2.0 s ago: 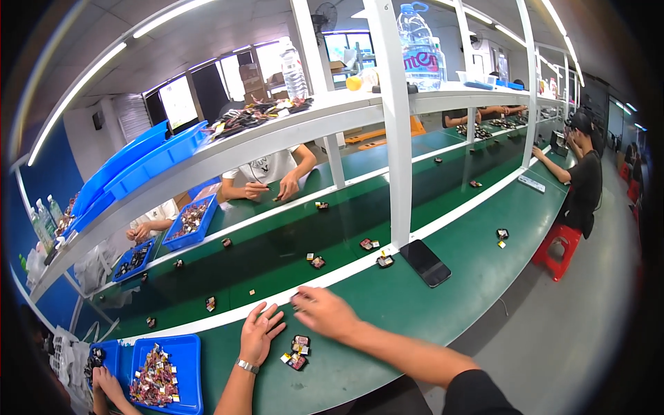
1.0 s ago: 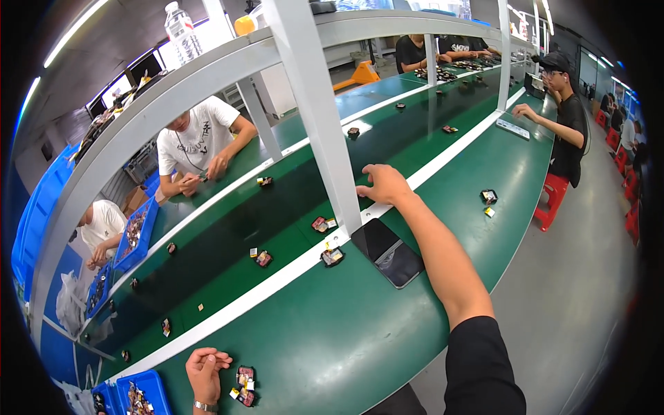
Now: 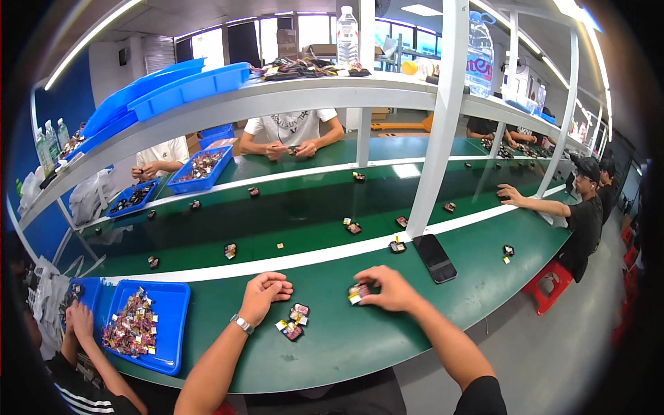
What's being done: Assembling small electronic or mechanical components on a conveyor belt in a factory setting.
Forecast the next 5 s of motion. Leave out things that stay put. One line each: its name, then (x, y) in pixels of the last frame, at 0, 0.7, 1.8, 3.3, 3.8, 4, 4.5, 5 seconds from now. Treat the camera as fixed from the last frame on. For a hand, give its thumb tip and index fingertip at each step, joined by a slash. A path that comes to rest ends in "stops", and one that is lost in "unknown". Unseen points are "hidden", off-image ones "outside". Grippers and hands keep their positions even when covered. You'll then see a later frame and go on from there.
small black and pink component with tags: (359, 293) (309, 327) stops
small black and pink component with tags: (353, 227) (357, 226) (275, 270) (277, 275) (271, 273) (273, 271) (268, 270) (265, 272)
left hand: (280, 283)/(284, 279) (269, 277)/(273, 272) (277, 279)/(277, 264) stops
right hand: (362, 302)/(358, 278) (354, 232)/(369, 223) (283, 276)/(286, 267) (287, 283)/(286, 279) (285, 284)/(280, 277) (288, 281)/(283, 274) (283, 284)/(278, 276) (286, 277)/(283, 272)

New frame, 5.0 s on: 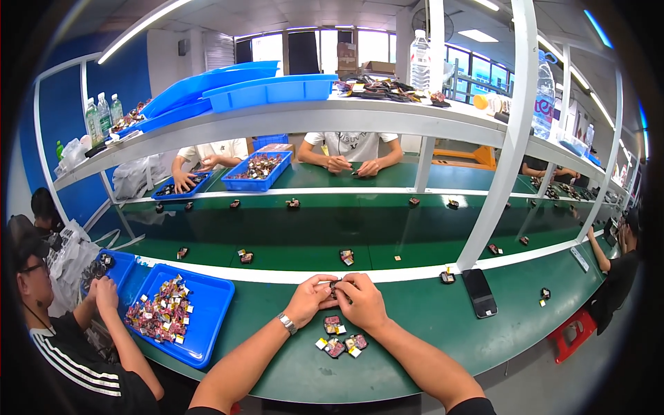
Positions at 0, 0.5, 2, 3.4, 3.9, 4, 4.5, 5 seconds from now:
small black and pink component with tags: (335, 286) (337, 286) (460, 244) stops
small black and pink component with tags: (347, 256) (347, 256) (367, 253) (333, 295) (339, 298) (341, 297) (350, 289) (352, 288)
right hand: (340, 292)/(339, 287) (339, 292)/(341, 284) (369, 257)/(378, 244) (342, 296)/(340, 291) (342, 299)/(341, 296) (342, 297)/(341, 295) (339, 296)/(336, 290) (337, 295)/(334, 289)

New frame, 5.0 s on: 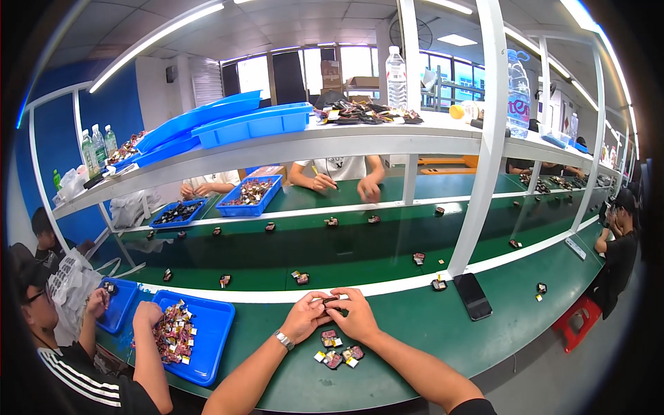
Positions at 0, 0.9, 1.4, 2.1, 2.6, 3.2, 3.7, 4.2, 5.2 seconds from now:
small black and pink component with tags: (331, 301) (333, 299) (333, 298) (324, 301) (325, 301) (328, 304) (331, 305) (379, 263) (419, 256)
small black and pink component with tags: (302, 278) (302, 278) (302, 278) (302, 278) (302, 278) (302, 278) (302, 278) (302, 278) (319, 314)
right hand: (332, 311)/(328, 305) (328, 311)/(326, 304) (330, 313)/(326, 306) (334, 308)/(331, 302) (333, 308)/(330, 303) (334, 305)/(335, 297) (336, 305)/(336, 297) (383, 260)/(389, 259) (335, 319)/(331, 297)

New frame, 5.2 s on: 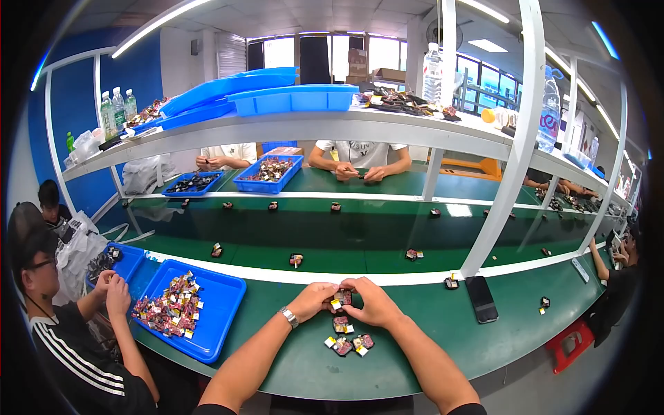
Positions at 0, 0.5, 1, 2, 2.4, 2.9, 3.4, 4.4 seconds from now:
small black and pink component with tags: (340, 299) (347, 286) (346, 289) (352, 289) (349, 288) (351, 287) stops
right hand: (347, 306)/(346, 283) (348, 297)/(350, 289) (347, 302)/(345, 297) (344, 300)/(344, 295) (342, 299)/(342, 294) (341, 300)/(338, 291) (341, 299)/(338, 290) (346, 293)/(345, 287)

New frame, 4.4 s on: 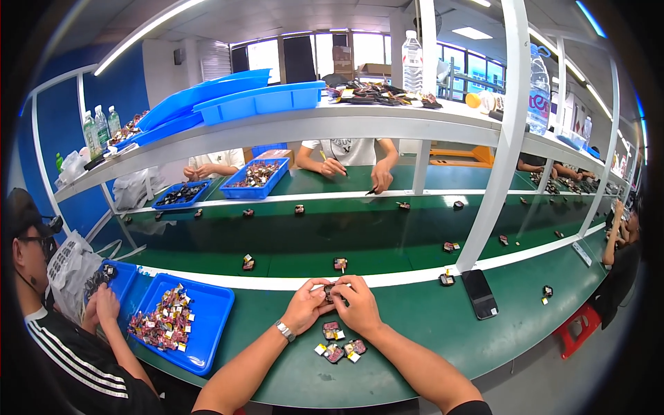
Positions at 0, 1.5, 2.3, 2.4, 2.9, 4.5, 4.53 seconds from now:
small black and pink component with tags: (331, 293) (347, 276) (454, 248) stops
small black and pink component with tags: (340, 265) (340, 265) (349, 268) (333, 289) (318, 304) (339, 298) (338, 298)
right hand: (335, 297)/(333, 291) (355, 272)/(356, 268) (355, 275)/(365, 259) (346, 293)/(354, 271) (341, 306)/(338, 294) (335, 305)/(335, 301) (335, 305)/(335, 301)

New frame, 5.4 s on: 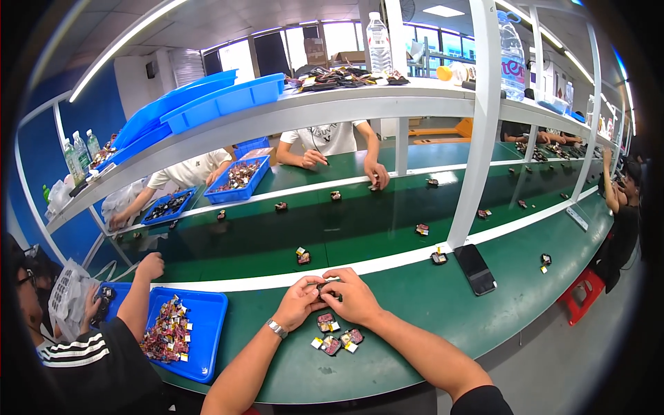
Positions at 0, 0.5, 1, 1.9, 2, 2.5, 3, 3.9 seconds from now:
right hand: (326, 297)/(326, 292) (324, 297)/(323, 291) (326, 296)/(322, 289) (325, 294)/(322, 287) (325, 292)/(323, 283) (327, 293)/(325, 285) (326, 291)/(326, 287) (330, 285)/(329, 277)

